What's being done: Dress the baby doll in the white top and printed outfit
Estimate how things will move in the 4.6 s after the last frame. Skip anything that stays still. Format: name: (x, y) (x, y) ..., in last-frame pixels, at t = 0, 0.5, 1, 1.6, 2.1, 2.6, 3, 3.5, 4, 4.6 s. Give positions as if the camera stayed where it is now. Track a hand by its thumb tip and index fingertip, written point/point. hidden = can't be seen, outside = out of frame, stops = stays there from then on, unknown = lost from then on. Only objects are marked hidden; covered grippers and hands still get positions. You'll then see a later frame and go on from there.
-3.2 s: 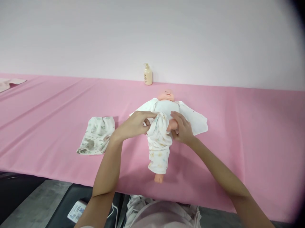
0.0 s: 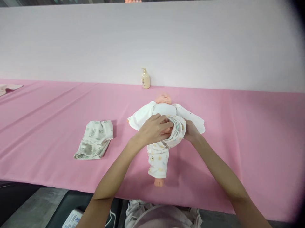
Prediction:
white pants with orange print: (163, 145) (164, 147) (165, 146) (168, 146) (168, 150) (167, 149) (167, 151) (167, 152) (167, 150) (165, 142)
left hand: (166, 131)/(170, 128) (166, 134)/(166, 133) (165, 136)/(163, 138) (160, 143)/(166, 148) (188, 187)/(183, 190) (182, 191)/(183, 194) (169, 125)/(169, 127) (170, 131)/(164, 134) (164, 133)/(155, 133) (156, 116)/(152, 119)
right hand: (177, 120)/(172, 121) (171, 126)/(166, 121) (173, 123)/(170, 114) (178, 125)/(172, 121) (176, 130)/(179, 131) (167, 133)/(174, 137) (174, 127)/(170, 128) (170, 132)/(173, 134) (173, 125)/(176, 129) (175, 117)/(179, 121)

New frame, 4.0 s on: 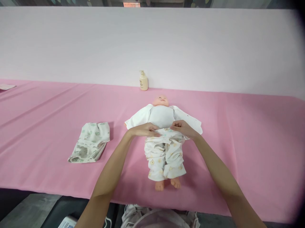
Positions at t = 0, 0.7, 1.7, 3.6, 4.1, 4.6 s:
white pants with orange print: (164, 152) (162, 144) hidden hidden hidden (158, 143)
left hand: (162, 135)/(153, 136) (154, 118)/(150, 122) unknown
right hand: (170, 128)/(174, 131) (173, 119)/(176, 123) unknown

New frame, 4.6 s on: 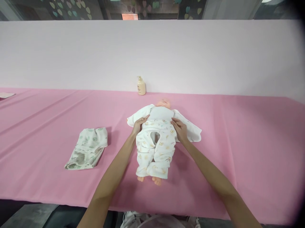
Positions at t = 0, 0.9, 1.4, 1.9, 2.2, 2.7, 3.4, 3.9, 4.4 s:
baby doll: (158, 130) (166, 135) (163, 134) (160, 133) stops
white pants with orange print: (156, 146) (169, 157) (164, 157) (159, 157) (158, 154) (158, 156) (160, 158) stops
white long-sleeved baby top: (162, 115) (162, 115) (162, 115) (162, 115) (162, 115) (162, 115) (160, 116) (158, 120) (158, 154)

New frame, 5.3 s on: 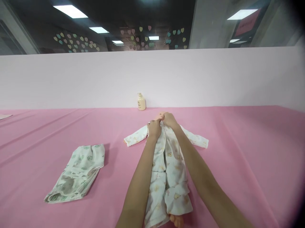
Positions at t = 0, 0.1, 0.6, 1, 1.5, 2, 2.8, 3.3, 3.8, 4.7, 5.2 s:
left hand: (157, 124)/(162, 119) (158, 123)/(161, 118) (162, 123)/(164, 120) (161, 122)/(163, 118) (161, 123)/(162, 117) (159, 122)/(160, 118) (158, 123)/(160, 122) (166, 129)/(166, 129) (163, 129)/(164, 128) (164, 128)/(162, 124) (163, 128)/(161, 125)

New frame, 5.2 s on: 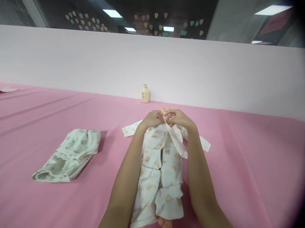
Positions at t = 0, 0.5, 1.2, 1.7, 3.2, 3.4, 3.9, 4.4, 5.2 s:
left hand: (164, 123)/(163, 119) (163, 121)/(166, 117) (162, 121)/(162, 117) (162, 121)/(163, 118) (163, 120)/(158, 118) (163, 121)/(157, 118) (161, 132)/(167, 132) (165, 134)/(167, 133) (163, 131)/(165, 124)
right hand: (169, 123)/(165, 117) (170, 124)/(166, 119) (169, 125)/(168, 125) (170, 123)/(168, 123) (170, 122)/(170, 122) (169, 122)/(170, 122) (168, 135)/(171, 134) (170, 133)/(170, 134) (170, 131)/(168, 133)

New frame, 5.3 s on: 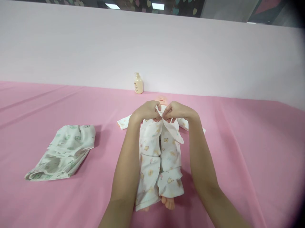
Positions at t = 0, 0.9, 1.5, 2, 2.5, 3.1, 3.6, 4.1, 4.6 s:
left hand: (159, 120)/(160, 113) (159, 120)/(159, 112) (158, 122)/(157, 117) (156, 121)/(153, 121) (157, 122)/(153, 122) (158, 121)/(151, 120) (158, 121)/(151, 122) (158, 119)/(152, 120) (158, 120)/(149, 119)
right hand: (166, 119)/(164, 121) (163, 122)/(164, 121) (160, 124)/(158, 125) (159, 123)/(159, 124) (161, 126)/(158, 128) (162, 122)/(161, 124) (162, 123)/(160, 124) (161, 122)/(161, 124) (160, 121)/(165, 122)

